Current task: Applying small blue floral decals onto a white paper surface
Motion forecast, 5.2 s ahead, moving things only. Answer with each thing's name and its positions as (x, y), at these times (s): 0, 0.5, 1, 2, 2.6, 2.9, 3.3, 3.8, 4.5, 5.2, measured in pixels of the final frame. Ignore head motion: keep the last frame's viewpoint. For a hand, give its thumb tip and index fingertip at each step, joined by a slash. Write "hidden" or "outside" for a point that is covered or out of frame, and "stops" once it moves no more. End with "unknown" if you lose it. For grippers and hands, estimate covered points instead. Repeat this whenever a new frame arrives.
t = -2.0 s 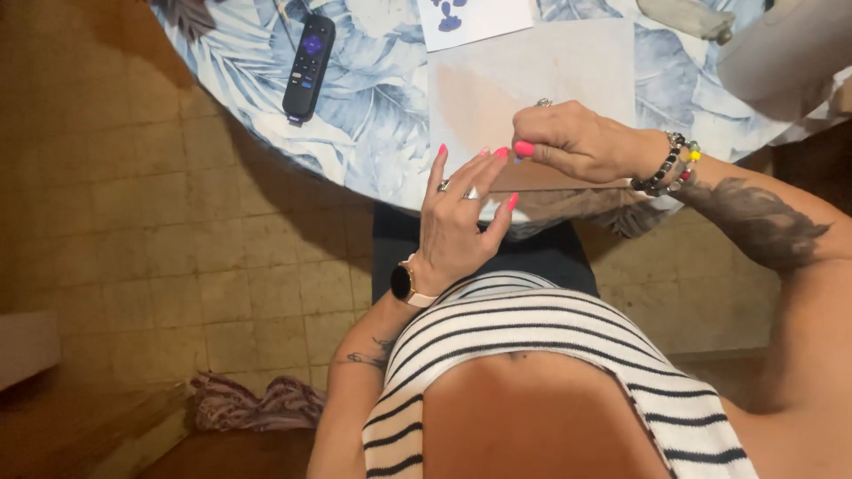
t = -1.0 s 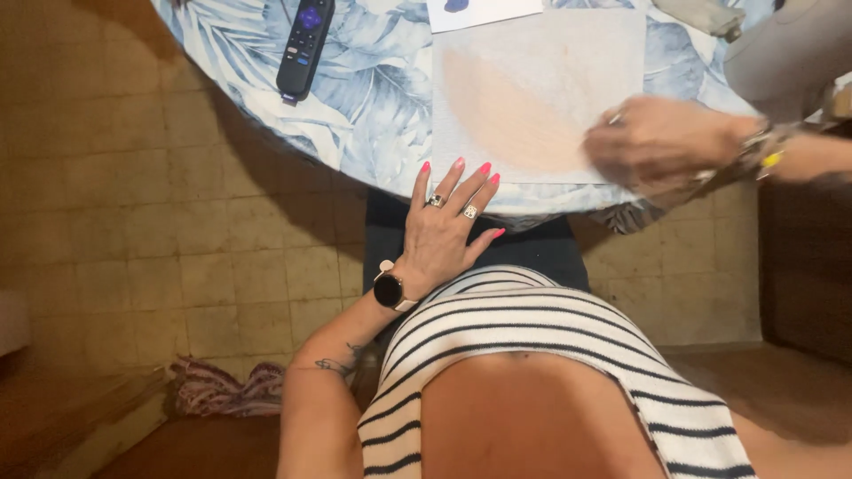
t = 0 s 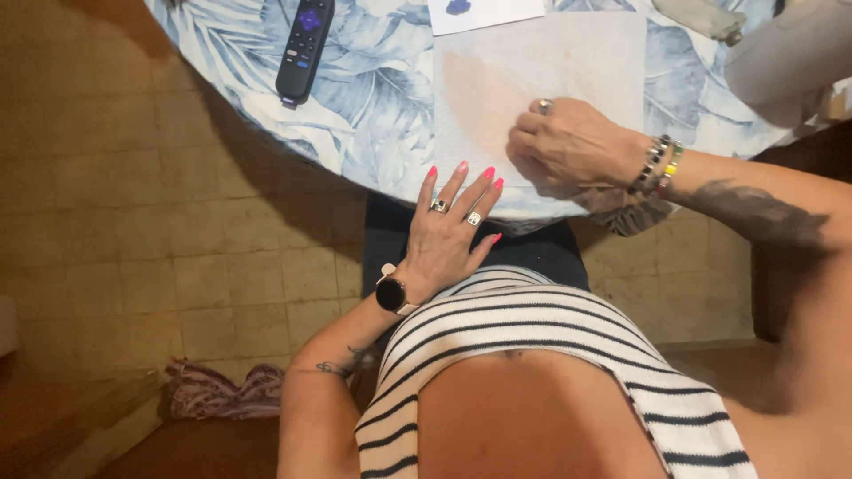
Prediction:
small blue petal-shaped piece: hidden hidden (512, 143) outside outside outside (494, 30) (516, 105) (502, 90) hidden
left hand: (500, 234)/(504, 184) (495, 239)/(498, 188) (483, 230)/(493, 188) (449, 25)/outside outside outside (498, 60)/(492, 43) (526, 116)/(519, 96) (508, 102)/(500, 82) (509, 181)/(506, 124)
right hand: (521, 164)/(529, 154) (440, 96)/(465, 102) (510, 137)/(536, 137) outside outside outside (498, 45)/(508, 28) (522, 84)/(506, 121) (502, 79)/(488, 100) (540, 98)/(556, 100)

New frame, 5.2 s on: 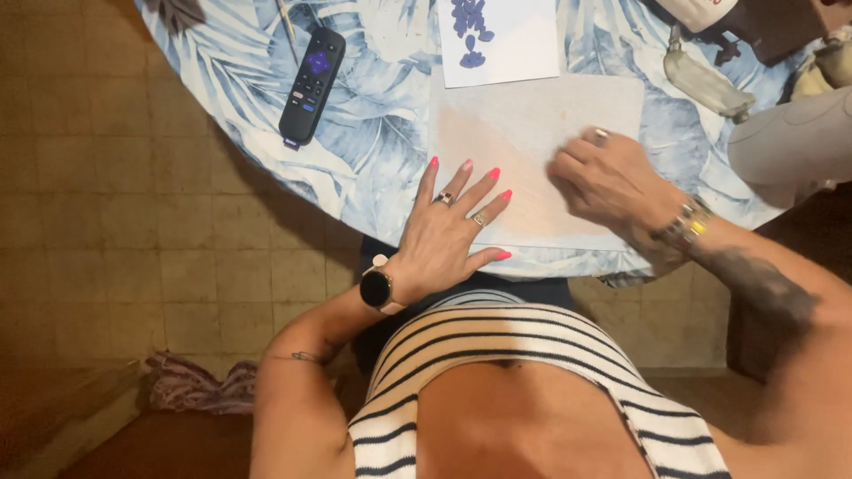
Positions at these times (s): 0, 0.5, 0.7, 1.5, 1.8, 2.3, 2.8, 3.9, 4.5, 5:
small blue petal-shaped piece: hidden hidden hidden (561, 204) (563, 206) (562, 210) (564, 210) (524, 175) (525, 169) hidden
left hand: (509, 255)/(510, 197) (508, 262)/(509, 202) (536, 239)/(535, 182) (549, 219)/(562, 198) (553, 222)/(563, 202) (555, 224)/(559, 205) (561, 238)/(556, 217) (515, 221)/(511, 193) (497, 208)/(504, 176) (437, 14)/outside
right hand: (546, 172)/(562, 175) (638, 202)/(640, 204) (615, 185)/(622, 187) (572, 198)/(572, 215) (572, 194)/(572, 214) (571, 197)/(574, 216) (571, 201)/(564, 219) (527, 165)/(524, 184) (527, 159)/(530, 176) (514, 34)/(519, 35)

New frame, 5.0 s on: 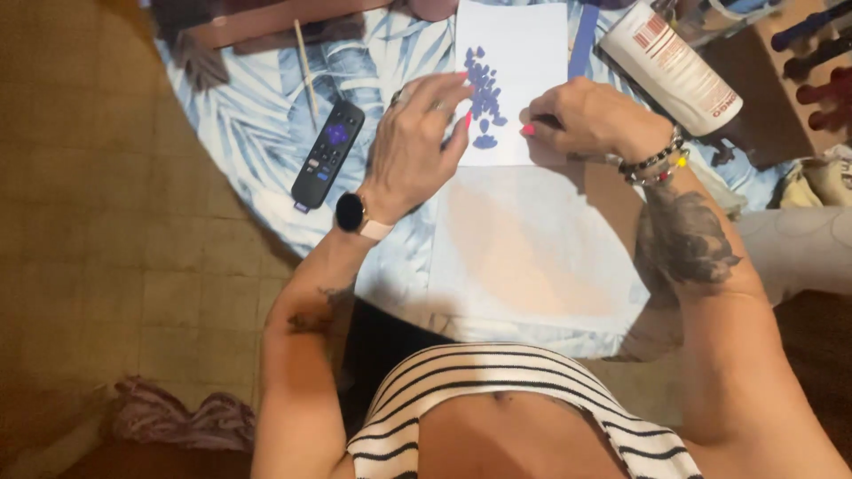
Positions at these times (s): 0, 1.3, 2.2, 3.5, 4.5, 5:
small blue petal-shaped piece: hidden (482, 121) (498, 110) (501, 118) (494, 121) (492, 122)
left hand: (463, 116)/(470, 88) (449, 127)/(452, 108) (452, 139)/(459, 123) (455, 141)/(466, 121) stops
right hand: (530, 129)/(534, 126) (490, 125)/(481, 112) (518, 107)/(508, 99) (511, 126)/(508, 108) (500, 127)/(503, 117) (500, 127)/(500, 113)

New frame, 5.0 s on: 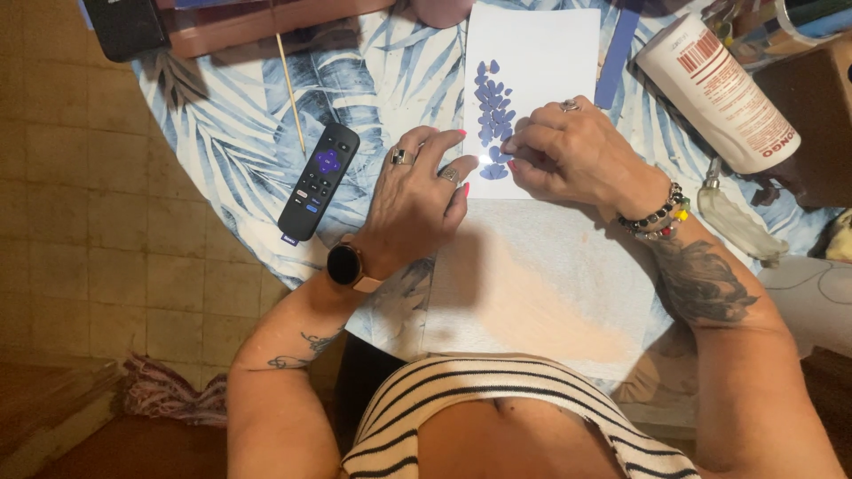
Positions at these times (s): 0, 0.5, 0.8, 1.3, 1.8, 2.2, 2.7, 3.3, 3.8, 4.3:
small blue petal-shaped piece: (503, 158) (504, 158) (522, 151) (580, 303) (522, 373) (526, 385) (530, 400) hidden hidden hidden
left hand: (460, 183)/(473, 162) (448, 178)/(464, 160) (435, 164)/(445, 140) (483, 289)/(494, 280) (516, 376)/(541, 338) (524, 396)/(545, 342) (528, 417)/(543, 384) (525, 429)/(539, 413) (498, 432)/(523, 394) (499, 441)/(521, 396)
right hand: (512, 165)/(512, 148) (513, 165)/(514, 150) (541, 153)/(528, 149) (597, 305)/(596, 302) (537, 385)/(537, 368) (540, 379)/(544, 382) (538, 386)/(529, 407) (538, 394)/(541, 387) (475, 278)/(495, 286) (685, 374)/(688, 373)

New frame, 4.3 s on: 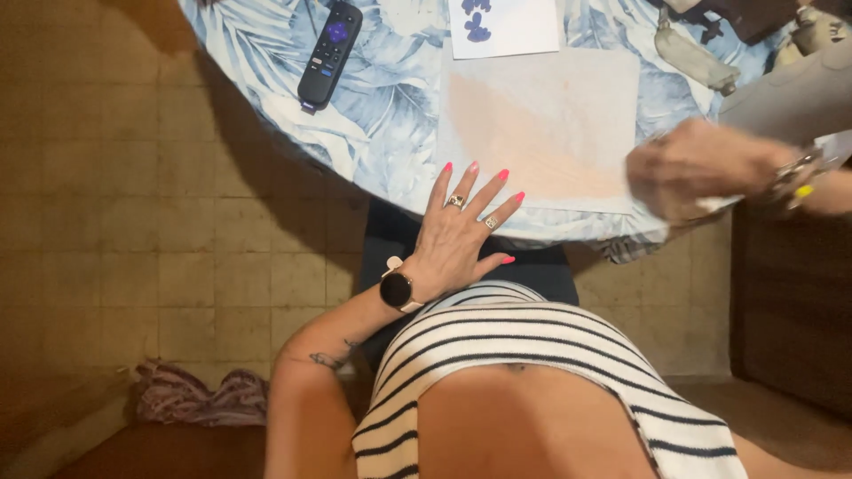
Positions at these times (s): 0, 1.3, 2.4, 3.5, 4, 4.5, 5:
small blue petal-shaped piece: hidden hidden (544, 165) hidden (578, 163) (544, 175) hidden
left hand: (511, 259)/(522, 197) (515, 245)/(520, 188) (545, 182)/(548, 157) (518, 248)/(518, 185) (543, 208)/(535, 161) (542, 188)/(541, 175) (523, 248)/(519, 195)
right hand: (669, 183)/(671, 184) (557, 182)/(565, 181) (555, 169)/(559, 182) (457, 111)/(481, 121) (584, 164)/(584, 164) (553, 164)/(561, 188) (589, 198)/(594, 192)

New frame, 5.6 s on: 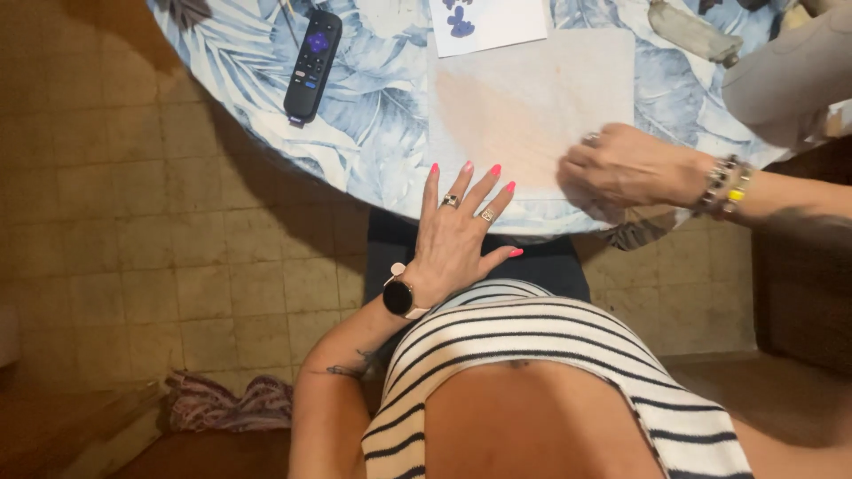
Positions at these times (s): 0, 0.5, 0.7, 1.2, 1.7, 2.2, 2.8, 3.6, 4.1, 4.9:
left hand: (520, 252)/(512, 187) (517, 257)/(514, 187) (513, 259)/(513, 190) (525, 182)/(532, 138) (532, 179)/(542, 149) (516, 229)/(506, 181) (520, 242)/(502, 181) (536, 181)/(538, 158) (543, 178)/(548, 155) (528, 214)/(515, 172)
right hand: (577, 184)/(575, 174) (438, 94)/(455, 84) (526, 159)/(538, 152) (548, 153)/(542, 168) (543, 157)/(543, 176) (559, 178)/(572, 176) (597, 193)/(602, 179) (539, 164)/(546, 188) (541, 164)/(545, 193) (550, 168)/(560, 178)

